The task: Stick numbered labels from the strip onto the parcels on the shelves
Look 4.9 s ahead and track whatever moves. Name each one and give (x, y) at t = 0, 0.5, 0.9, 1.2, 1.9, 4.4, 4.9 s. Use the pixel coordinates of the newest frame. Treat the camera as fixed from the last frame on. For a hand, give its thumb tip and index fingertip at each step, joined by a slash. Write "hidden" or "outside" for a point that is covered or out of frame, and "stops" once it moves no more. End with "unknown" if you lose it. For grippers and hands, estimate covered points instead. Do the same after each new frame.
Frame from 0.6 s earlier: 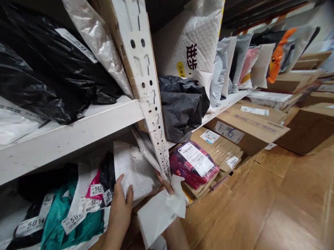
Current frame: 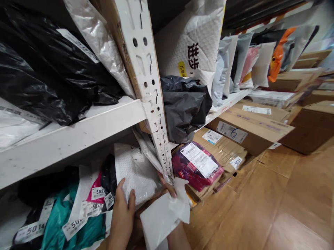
strip of numbered labels: (164, 215) (156, 223) (158, 225) (156, 226) (150, 213) hidden hidden
white mailer with shipping label: (150, 154) (147, 161) (142, 163) (142, 163) (141, 163) hidden hidden
white bubble mailer: (135, 175) (131, 177) (127, 180) (125, 175) hidden hidden hidden
white 503-series number label: hidden hidden (153, 197) (150, 201) (146, 192) hidden hidden
white 5009 number label: hidden hidden (151, 215) (147, 219) (145, 210) hidden hidden
left hand: (132, 187)/(125, 178) (132, 186)/(125, 178) (137, 200)/(130, 188) (144, 193)/(132, 189) (127, 185)/(135, 173) unknown
right hand: (177, 178)/(160, 173) (163, 187)/(156, 184) (157, 193)/(155, 188) (154, 196)/(152, 187) (150, 189)/(149, 196) unknown

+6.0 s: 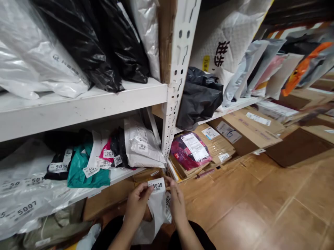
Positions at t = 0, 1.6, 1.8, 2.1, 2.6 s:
strip of numbered labels: (157, 208) outside outside outside outside
white 5009 number label: (157, 186) outside outside outside outside
left hand: (154, 185)/(154, 185) outside outside outside outside
right hand: (170, 181)/(162, 179) outside outside outside outside

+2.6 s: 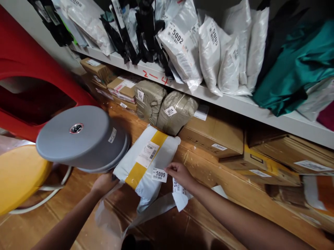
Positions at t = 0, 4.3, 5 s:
strip of numbered labels: (175, 198) (96, 155) (99, 152)
pale blue parcel with yellow tape: (146, 163) (104, 85) (112, 82)
white 5009 number label: (160, 175) (102, 91) (114, 87)
left hand: (118, 177)/(117, 172) (101, 103)/(104, 102) (104, 109)/(107, 112)
right hand: (162, 169)/(166, 172) (123, 86)/(117, 89) (125, 85)/(121, 87)

